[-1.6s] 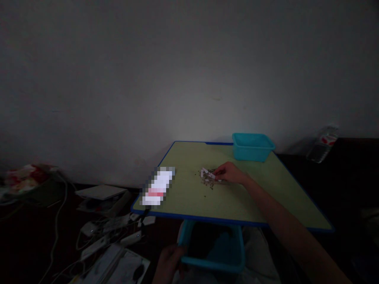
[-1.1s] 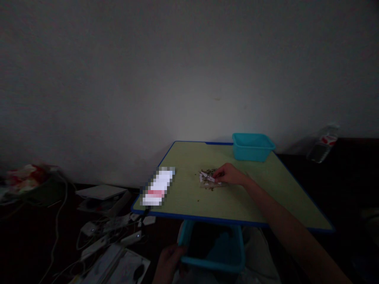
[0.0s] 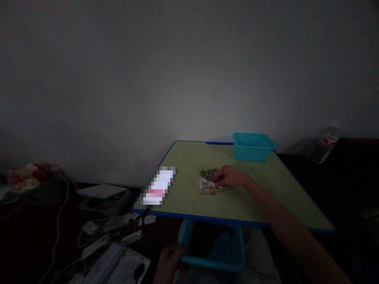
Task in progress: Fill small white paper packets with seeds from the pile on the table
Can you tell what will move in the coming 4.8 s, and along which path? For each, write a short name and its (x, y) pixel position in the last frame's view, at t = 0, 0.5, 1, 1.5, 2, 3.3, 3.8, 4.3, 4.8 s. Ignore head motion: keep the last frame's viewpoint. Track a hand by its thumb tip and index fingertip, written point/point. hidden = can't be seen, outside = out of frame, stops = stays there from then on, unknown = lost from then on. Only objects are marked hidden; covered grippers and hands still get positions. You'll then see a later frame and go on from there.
clear plastic triangle ruler: (207, 185) (207, 186) (207, 186) (211, 187) (219, 188) stops
right hand: (217, 187)/(213, 184) (217, 188)/(213, 185) (219, 190)/(213, 186) (224, 191)/(220, 188) (231, 189)/(227, 187) stops

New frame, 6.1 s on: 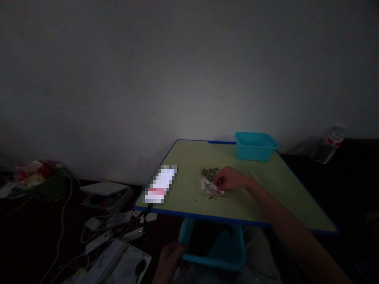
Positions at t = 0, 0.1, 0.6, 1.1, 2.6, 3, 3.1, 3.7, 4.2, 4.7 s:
clear plastic triangle ruler: (209, 187) (209, 189) (209, 205) (207, 191) (231, 157) (233, 164) (232, 164) (224, 165) (220, 164) (220, 164)
right hand: (221, 190)/(216, 189) (221, 192)/(216, 191) (224, 209)/(219, 207) (220, 196)/(216, 195) (236, 161)/(235, 161) (241, 168)/(240, 170) (239, 169)/(239, 172) (230, 170)/(228, 169) (229, 168)/(226, 167) (229, 167)/(226, 165)

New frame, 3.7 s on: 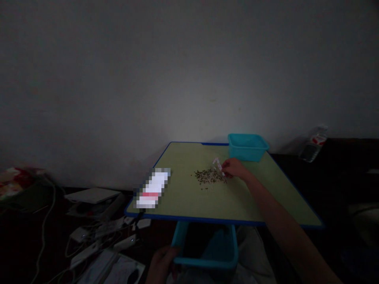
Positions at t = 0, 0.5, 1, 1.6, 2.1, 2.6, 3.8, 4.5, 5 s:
clear plastic triangle ruler: (217, 166) (214, 166) (213, 165) (230, 182) (234, 182) (226, 180) (209, 179) (204, 177) (204, 186)
right hand: (223, 171)/(222, 171) (222, 169)/(219, 169) (222, 168)/(220, 167) (241, 186)/(238, 186) (244, 186)/(240, 187) (239, 186)/(235, 184) (220, 183)/(217, 182) (215, 181)/(213, 181) (216, 187)/(214, 187)

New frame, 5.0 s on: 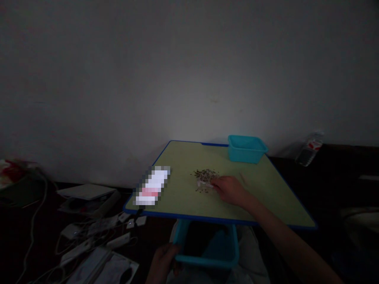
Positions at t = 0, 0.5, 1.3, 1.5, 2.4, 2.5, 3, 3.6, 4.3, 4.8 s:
clear plastic triangle ruler: (204, 185) (218, 178) (221, 184) (220, 185) (219, 186) (219, 186) (221, 183) (219, 188) (218, 193) (218, 193)
right hand: (216, 187)/(214, 186) (229, 184)/(225, 181) (232, 189)/(227, 187) (232, 190)/(226, 188) (231, 192)/(226, 190) (231, 192)/(226, 191) (232, 190)/(228, 188) (230, 193)/(227, 193) (231, 197)/(226, 194) (230, 196)/(225, 195)

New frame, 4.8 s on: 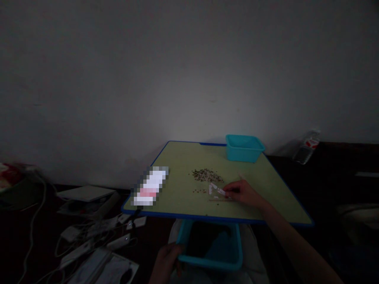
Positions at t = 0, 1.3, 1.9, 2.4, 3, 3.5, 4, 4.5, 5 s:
clear plastic triangle ruler: (216, 192) (216, 187) (213, 189) (215, 183) (213, 187) (213, 184) (212, 183) stops
right hand: (227, 195)/(223, 194) (227, 191)/(222, 190) (224, 193)/(220, 192) (226, 188)/(221, 186) (225, 191)/(220, 190) (224, 189)/(219, 185) (223, 187)/(218, 183) stops

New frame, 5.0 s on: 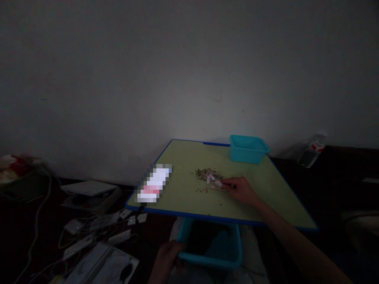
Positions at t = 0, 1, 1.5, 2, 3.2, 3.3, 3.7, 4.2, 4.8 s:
clear plastic triangle ruler: (213, 181) (209, 183) (207, 184) (204, 183) (201, 186) (201, 185) (201, 186) (202, 187) (201, 190)
right hand: (224, 187)/(219, 183) (221, 188)/(215, 185) (219, 187)/(214, 187) (216, 186)/(212, 187) (213, 188)/(208, 186) (212, 188)/(208, 186) (212, 189)/(208, 187) (212, 191)/(208, 188) (212, 193)/(208, 192)

